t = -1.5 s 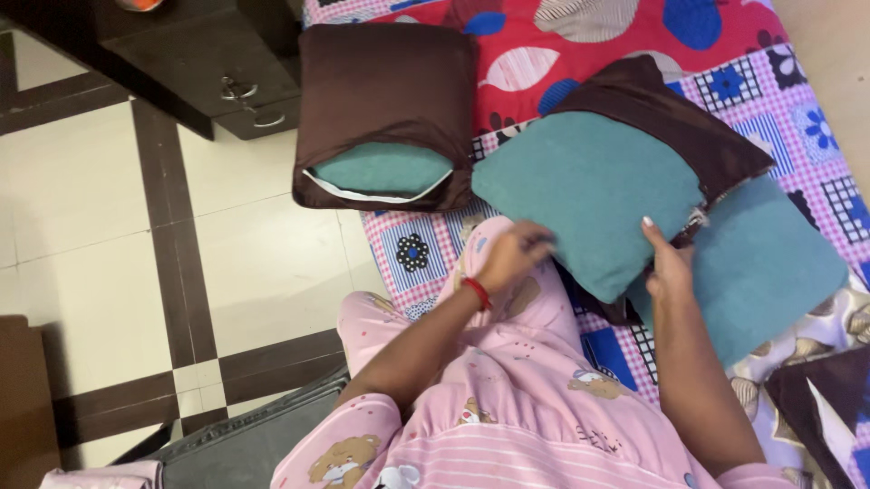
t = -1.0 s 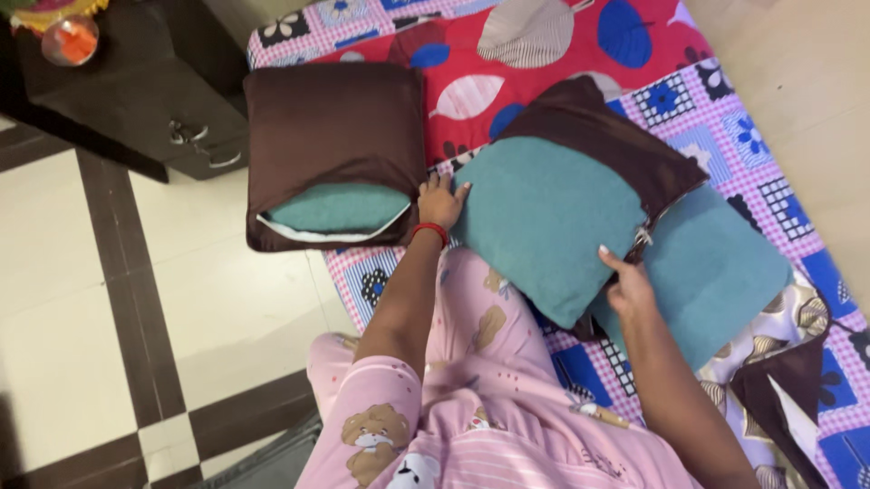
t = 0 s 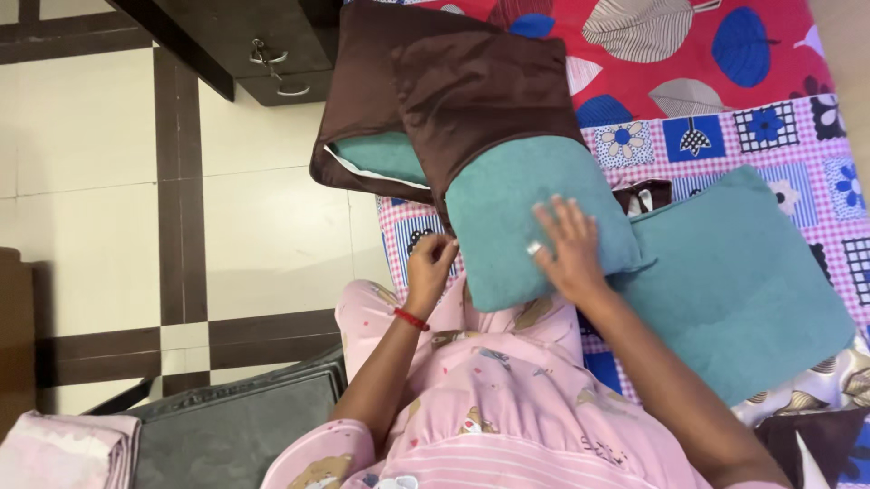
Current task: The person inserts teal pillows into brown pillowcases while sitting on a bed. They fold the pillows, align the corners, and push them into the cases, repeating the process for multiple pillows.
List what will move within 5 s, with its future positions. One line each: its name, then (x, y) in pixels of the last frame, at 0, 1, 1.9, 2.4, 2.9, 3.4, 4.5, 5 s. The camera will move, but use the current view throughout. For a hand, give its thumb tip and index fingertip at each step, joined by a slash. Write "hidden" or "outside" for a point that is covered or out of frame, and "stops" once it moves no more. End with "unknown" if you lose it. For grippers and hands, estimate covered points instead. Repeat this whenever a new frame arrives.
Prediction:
teal pillow: (530, 217) (542, 204) (539, 217) (519, 215) (469, 231) (523, 222) (533, 217) (525, 226)
brown pillowcase: (483, 92) (464, 91) (478, 108) (463, 102) (475, 105) (476, 114) (486, 121) (490, 137)
left hand: (448, 238)/(444, 241) (457, 179)/(454, 158) (501, 269)/(493, 233) (574, 283)/(586, 228) (570, 252)/(571, 184) (527, 162)/(531, 146) (430, 207)/(435, 193) (397, 268)/(406, 257)
right hand: (537, 254)/(544, 208) (465, 293)/(443, 270) (632, 173)/(634, 161) (599, 154)/(592, 157) (596, 249)/(597, 254) (535, 285)/(533, 242) (490, 242)/(467, 206) (450, 259)/(445, 240)

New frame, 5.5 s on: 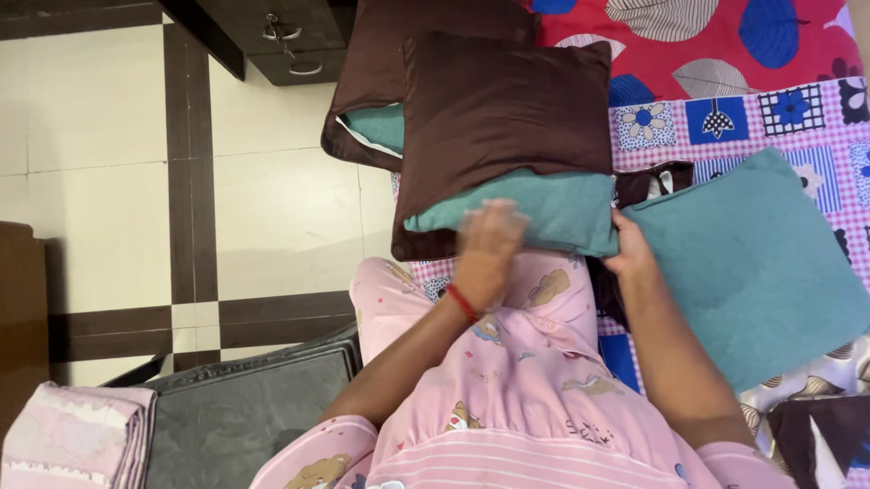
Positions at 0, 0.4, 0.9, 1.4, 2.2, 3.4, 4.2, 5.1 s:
teal pillow: (537, 206) (481, 205) (494, 194) (489, 203) (458, 186) (453, 171) (481, 176) (464, 78)
brown pillowcase: (506, 111) (504, 105) (521, 114) (513, 122) (516, 125) (524, 121) (512, 139) (495, 81)
left hand: (503, 247)/(517, 216) (556, 205)/(564, 167) (532, 258)/(531, 247) (510, 252)/(497, 238) (556, 220)/(553, 199) (548, 208)/(539, 195) (409, 145)/(395, 131) outside
right hand: (610, 204)/(590, 202) (606, 221)/(587, 225) (566, 251)/(561, 261) (563, 266)/(579, 255) (563, 246)/(563, 255) (554, 202)/(553, 187) (556, 219)/(558, 205) (732, 329)/(786, 344)

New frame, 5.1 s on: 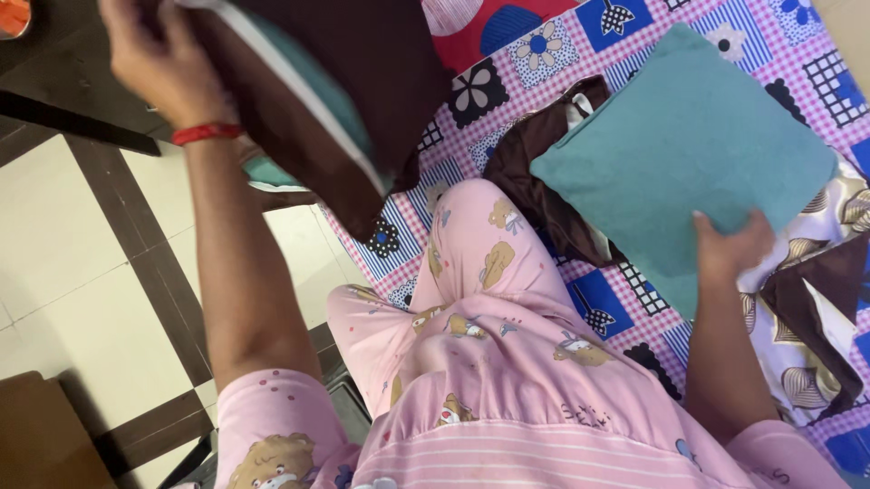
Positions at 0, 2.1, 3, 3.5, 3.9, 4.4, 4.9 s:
teal pillow: (319, 84) (291, 137) stops
brown pillowcase: (353, 75) (335, 64) stops
teal pillow: (687, 156) (510, 249) (488, 208) (480, 196) (464, 193) (507, 184) (587, 168)
brown pillowcase with gold leaf-patterned side: (537, 170) hidden (615, 32) (618, 34) (622, 38) (632, 46) outside
right hand: (693, 217)/(747, 212) (607, 87)/(601, 67) outside unknown

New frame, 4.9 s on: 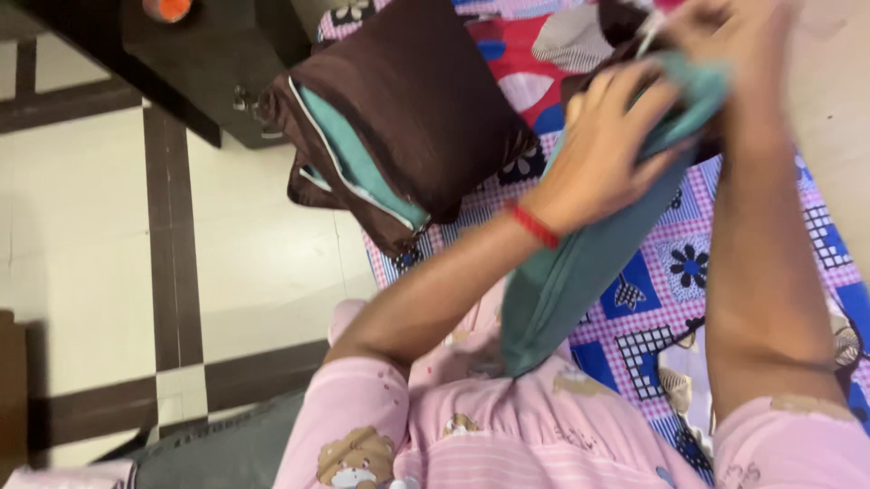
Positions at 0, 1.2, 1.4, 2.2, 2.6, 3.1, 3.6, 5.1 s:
teal pillow: (598, 238) (572, 261) (544, 272) (589, 259) (579, 267) (610, 277) (595, 243) (511, 175)
brown pillowcase with gold leaf-patterned side: (625, 48) (636, 112) (595, 115) (667, 159) (682, 184) (715, 226) (712, 139) (497, 58)
left hand: (662, 148)/(661, 95) (599, 169)/(600, 160) (533, 186)/(527, 171) (568, 242)/(572, 216) (539, 181)/(534, 187) (567, 204)/(542, 192) (561, 175)/(565, 168) (427, 129)/(424, 118)
right hand: (651, 47)/(666, 37) (638, 219)/(659, 205) (593, 248)/(607, 233) (607, 273)/(678, 251) (634, 326)/(677, 290) (675, 319)/(663, 311) (634, 280)/(619, 262) (451, 244)/(437, 194)

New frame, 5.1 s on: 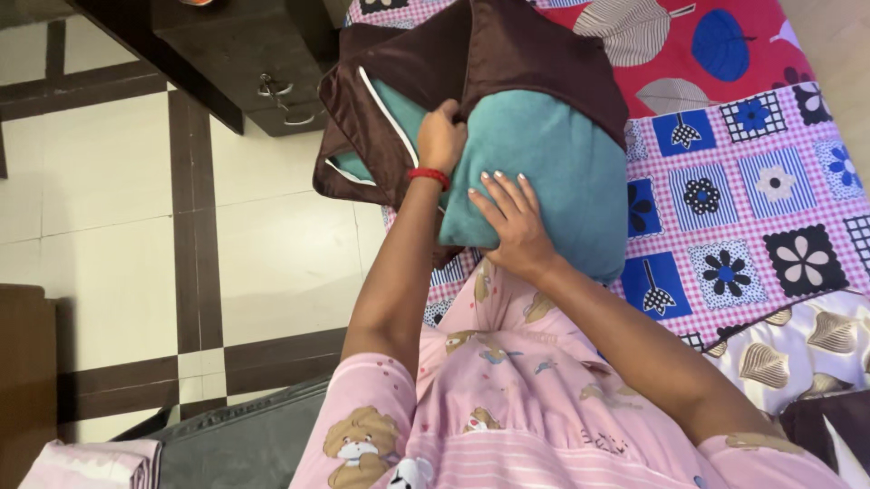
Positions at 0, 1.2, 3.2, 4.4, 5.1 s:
teal pillow: (544, 177) (548, 209) (396, 87) (531, 115) (568, 148)
brown pillowcase with gold leaf-patterned side: (537, 57) (472, 101) (443, 39) (515, 2) (580, 34)
left hand: (459, 127)/(457, 116) (455, 216)/(460, 205) (482, 161)/(431, 97) (575, 215)/(597, 206) (529, 128)/(511, 106)
right hand: (482, 244)/(471, 194) (457, 296)/(432, 281) unknown

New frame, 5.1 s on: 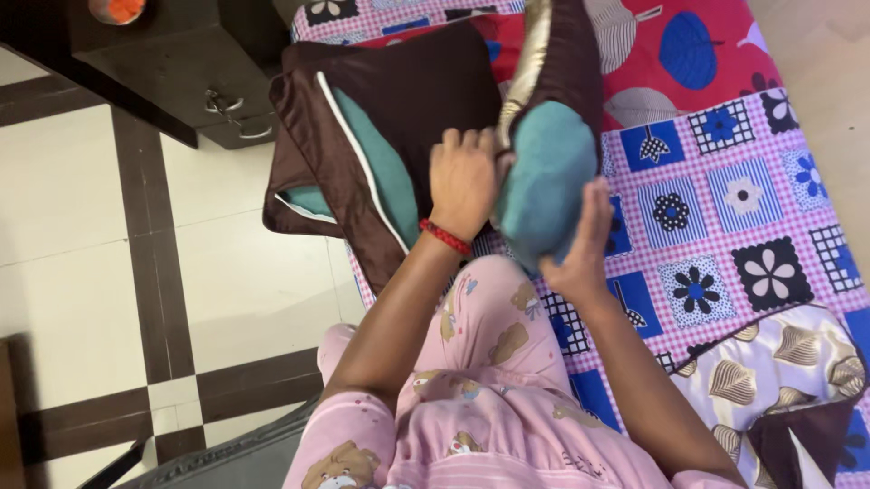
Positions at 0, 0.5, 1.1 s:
teal pillow: (546, 177) (561, 163) (524, 218)
brown pillowcase with gold leaf-patterned side: (557, 61) (545, 66) (550, 104)
left hand: (506, 156)/(487, 134) (498, 143)/(507, 131) (420, 192)/(424, 182)
right hand: (541, 253)/(589, 193) (507, 182)/(532, 129) (594, 231)/(585, 228)

